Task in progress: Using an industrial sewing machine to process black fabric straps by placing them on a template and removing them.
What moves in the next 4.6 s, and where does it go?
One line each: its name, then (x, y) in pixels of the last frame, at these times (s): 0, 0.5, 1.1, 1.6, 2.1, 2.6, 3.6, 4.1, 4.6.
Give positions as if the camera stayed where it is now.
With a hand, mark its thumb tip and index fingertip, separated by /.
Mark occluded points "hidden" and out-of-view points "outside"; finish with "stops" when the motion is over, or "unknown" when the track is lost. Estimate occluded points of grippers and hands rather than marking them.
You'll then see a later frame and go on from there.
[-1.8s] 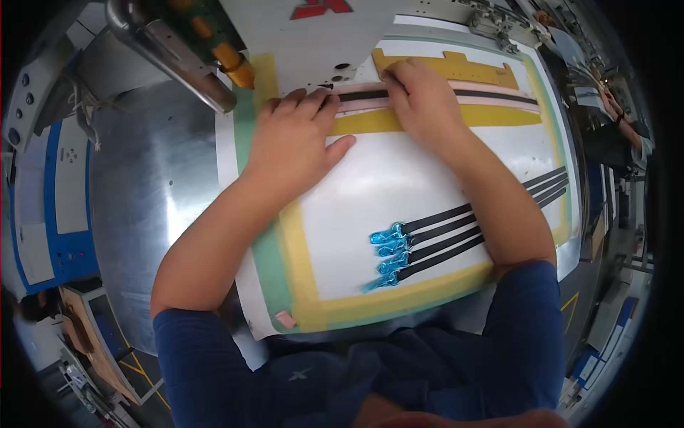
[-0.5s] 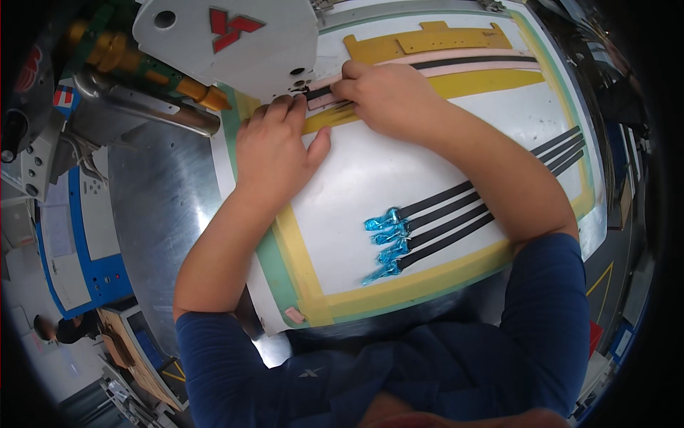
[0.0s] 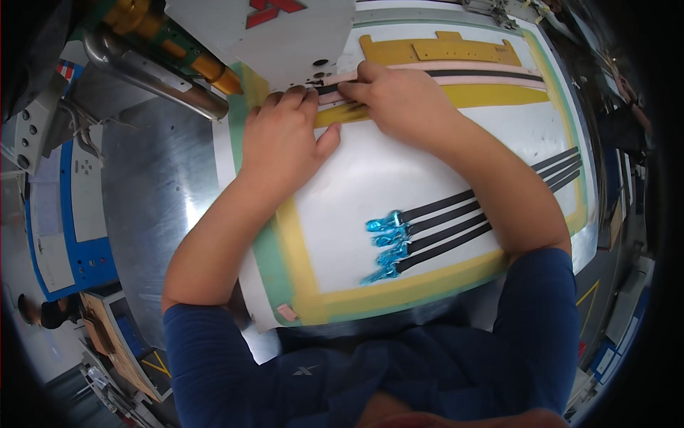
white template board with taped edges: (411, 171) (414, 170) (412, 166) (410, 169) (422, 164) (429, 155) (428, 153) (426, 153) (436, 158)
black strap with blue clasp: (438, 73) (434, 73) (434, 73) (430, 72) (446, 73) (408, 71) (427, 71) stops
black thread snips: (355, 106) (357, 106) (358, 104) (355, 104) (383, 99) (430, 92) (481, 91) (489, 91) (482, 95)
left hand: (330, 126)/(310, 93) (330, 126)/(310, 93) (331, 125)/(312, 94) (336, 122)/(319, 93) (338, 120)/(324, 92) (350, 117)/(334, 92) (408, 112)/(384, 76) (438, 114)/(408, 76) (470, 122)/(437, 77)
right hand: (373, 100)/(353, 92) (375, 100)/(357, 93) (373, 100)/(357, 90) (374, 98)/(356, 84) (398, 98)/(373, 82) (447, 92)/(422, 74) (498, 93)/(472, 73) (507, 94)/(483, 72) (499, 94)/(477, 72)

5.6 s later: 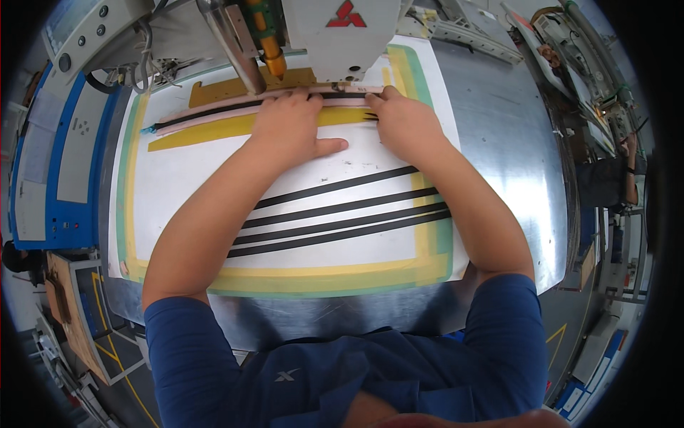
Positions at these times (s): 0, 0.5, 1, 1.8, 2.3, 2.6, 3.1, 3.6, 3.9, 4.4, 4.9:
white template board with taped edges: (291, 178) (243, 154) (232, 158) (278, 166) (277, 165) (277, 167) (267, 167) (282, 174) (318, 172) (337, 167) (333, 175)
black strap with blue clasp: (256, 103) (245, 104) (240, 105) (272, 100) (273, 100) (270, 100) (264, 101) (287, 96) (322, 95) (354, 96) (375, 96)
black strap with blue clasp: (294, 196) (294, 196) (294, 196) (294, 196) (294, 196) (294, 196) (294, 196) (294, 196) (369, 200) (332, 200) (347, 191)
black strap with blue clasp: (296, 215) (296, 215) (296, 215) (296, 215) (296, 215) (296, 215) (296, 215) (296, 215) (372, 217) (334, 211) (352, 202)
black strap with blue clasp: (317, 228) (317, 228) (317, 228) (317, 228) (317, 228) (317, 228) (317, 228) (317, 228) (402, 230) (363, 215) (388, 208)
black strap with blue clasp: (320, 239) (320, 239) (320, 239) (320, 239) (320, 239) (320, 239) (320, 239) (320, 239) (398, 246) (350, 232) (391, 218)
black thread snips: (373, 117) (367, 118) (362, 116) (404, 96) (395, 98) (394, 97) (393, 106) (422, 100) (420, 211) (372, 153) (330, 108)
left hand: (337, 147)/(311, 109) (353, 147)/(331, 97) (343, 144)/(320, 96) (240, 137)/(235, 111) (241, 139)/(237, 111) (242, 140)/(237, 112) (245, 138)/(239, 111) (274, 130)/(268, 105) (291, 138)/(295, 104) (266, 146)/(268, 108) (297, 137)/(285, 100)
right hand: (389, 118)/(374, 101) (375, 124)/(367, 103) (364, 121)/(360, 100) (403, 108)/(402, 93) (398, 106)/(392, 91) (399, 102)/(395, 89) (388, 109)/(390, 96) (413, 104)/(419, 93) (412, 250)/(389, 184) (342, 229)/(338, 199) (327, 109)/(327, 99)

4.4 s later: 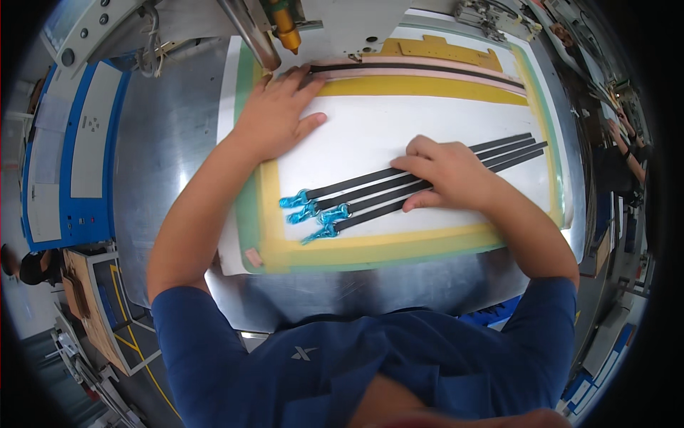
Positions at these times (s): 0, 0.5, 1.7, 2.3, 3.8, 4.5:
white template board with taped edges: (395, 137) (389, 146) (388, 142) (382, 141) (388, 141) (393, 135)
black strap with blue clasp: (411, 66) (429, 68) (418, 67) (411, 66) (416, 68) (400, 65)
black strap with blue clasp: (401, 169) (414, 156) stops
black strap with blue clasp: (404, 180) (419, 167) stops
black strap with blue clasp: (425, 185) (447, 170) stops
black strap with blue clasp: (411, 202) (447, 183) stops
black thread snips: (430, 123) (381, 78) (374, 87) (370, 86) (368, 87) (433, 83)
left hand: (320, 115)/(320, 76) (350, 106)/(335, 70) (332, 98)/(319, 72) (333, 99)/(316, 71) (344, 103)/(320, 72) (354, 101)/(332, 73)
right hand: (407, 199)/(402, 169) (380, 79)/(377, 70) (369, 87)/(357, 74) (373, 86)/(357, 73) (373, 87)/(357, 72) (441, 87)/(422, 71)

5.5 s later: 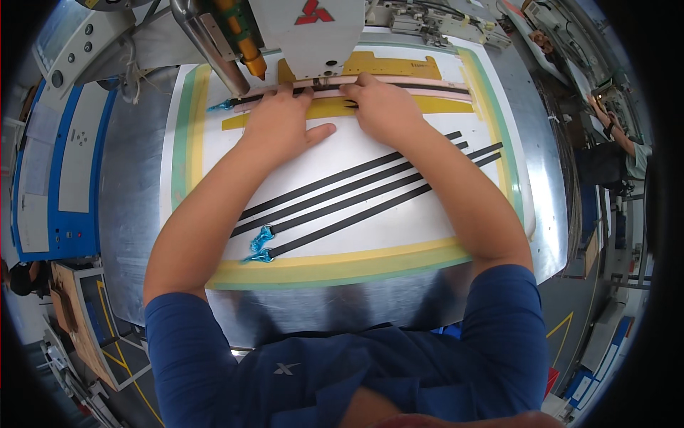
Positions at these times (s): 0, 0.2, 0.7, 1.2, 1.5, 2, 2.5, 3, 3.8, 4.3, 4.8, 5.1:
white template board with taped edges: (337, 152) (346, 153) (369, 155) (399, 161) (423, 164) (435, 168) (445, 146) (420, 151) (494, 142) stops
black strap with blue clasp: (336, 87) (338, 86) (336, 86) (325, 86) (326, 87) (327, 86) (338, 84) (333, 86) (305, 92) (309, 151) (309, 178) (315, 183)
black thread snips: (353, 105) (386, 101) (409, 102) (404, 105) (428, 103) (446, 104) (447, 108) (450, 120) (453, 123) (458, 116) (431, 89) (436, 92)
left hand: (327, 127)/(302, 95) (331, 126)/(305, 95) (351, 124)/(321, 93) (396, 127)/(368, 88) (401, 126)/(367, 89) (411, 121)/(376, 89) (441, 128)/(414, 88) (437, 128)/(412, 90) (206, 98)/(187, 113) (185, 229)/(186, 254) (190, 283)/(196, 309) (201, 280)/(204, 305)
right hand: (365, 103)/(348, 93) (398, 99)/(378, 89) (423, 102)/(405, 92) (419, 104)/(401, 92) (441, 104)/(422, 89) (459, 104)/(441, 90) (456, 109)/(439, 93) (459, 121)/(443, 103) (459, 125)/(444, 105) (460, 122)/(455, 107) (441, 111)/(430, 95) (447, 113)/(436, 100)

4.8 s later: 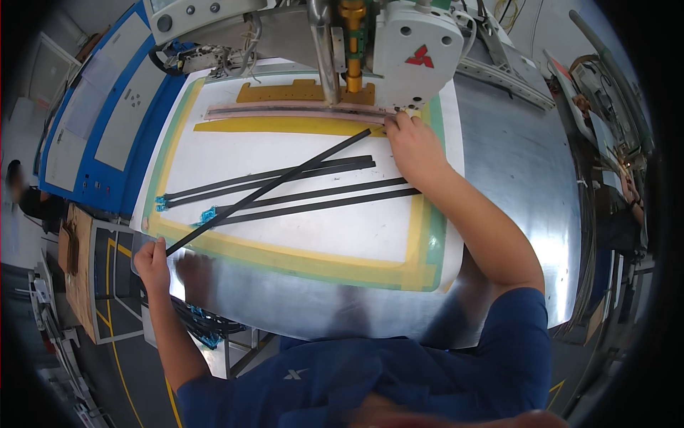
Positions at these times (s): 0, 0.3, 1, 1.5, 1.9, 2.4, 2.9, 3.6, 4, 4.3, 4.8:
black strap with blue clasp: (276, 185) (271, 188) (483, 155) (509, 155) (525, 154) (531, 146) (542, 132) (561, 113) (580, 114) (586, 113) (588, 114)
black thread snips: (392, 118) (392, 120) (546, 198) (560, 180) (562, 183) (570, 178) (576, 185) (602, 183) (622, 197) (632, 207) (632, 214)
left hand: (158, 239)/(156, 260) (162, 236)/(159, 255) (377, 153)/(373, 139) (398, 212)/(388, 169) (398, 228)/(391, 190) (408, 232)/(411, 196) (400, 266)/(400, 249) (375, 291)/(399, 277) (373, 296)/(378, 292) (366, 301)/(371, 301) (364, 302)/(371, 302)
right hand: (399, 140)/(391, 124) (400, 142)/(391, 128) (542, 159)/(516, 114) (566, 138)/(531, 100) (568, 139)/(533, 104) (568, 135)/(530, 93) (570, 164)/(549, 89) (600, 158)/(591, 99) (624, 171)/(620, 122) (639, 184)/(636, 128) (640, 190)/(638, 134)

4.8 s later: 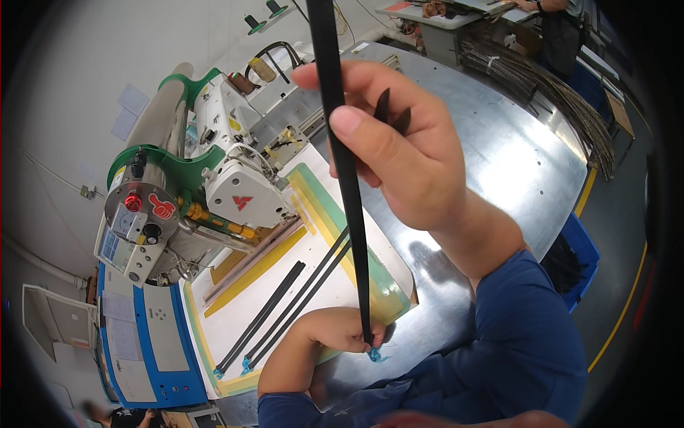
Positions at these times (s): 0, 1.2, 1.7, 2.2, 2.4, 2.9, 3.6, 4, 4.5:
white template board with taped edges: (285, 265) (285, 265) (285, 265) (285, 265) (285, 265) (285, 265) (292, 279) (303, 276) (314, 267)
black strap with blue clasp: (332, 91) (614, 129) hidden (615, 259) hidden hidden hidden hidden hidden
black strap with blue clasp: (263, 311) (263, 311) (263, 311) (263, 311) (263, 311) (263, 311) (263, 311) (283, 292) (290, 284)
black strap with blue clasp: (267, 315) (267, 315) (267, 315) (267, 315) (267, 315) (267, 315) (267, 315) (286, 304) (281, 292)
black strap with blue clasp: (303, 290) (303, 290) (303, 290) (303, 290) (303, 290) (303, 290) (303, 290) (293, 315) (280, 299)
black strap with blue clasp: (307, 300) (307, 300) (307, 300) (307, 300) (307, 300) (307, 300) (307, 300) (295, 322) (281, 304)
black thread snips: (391, 118) hidden hidden hidden hidden hidden (396, 274) (310, 313) (285, 320)
left hand: (369, 351)/(376, 348) (378, 333)/(380, 335) (371, 328)/(375, 329) (369, 334)/(376, 332) (328, 337)/(334, 327) (238, 371)/(224, 360) (225, 362)/(217, 353) (251, 350)/(247, 332) (260, 323)/(257, 318)

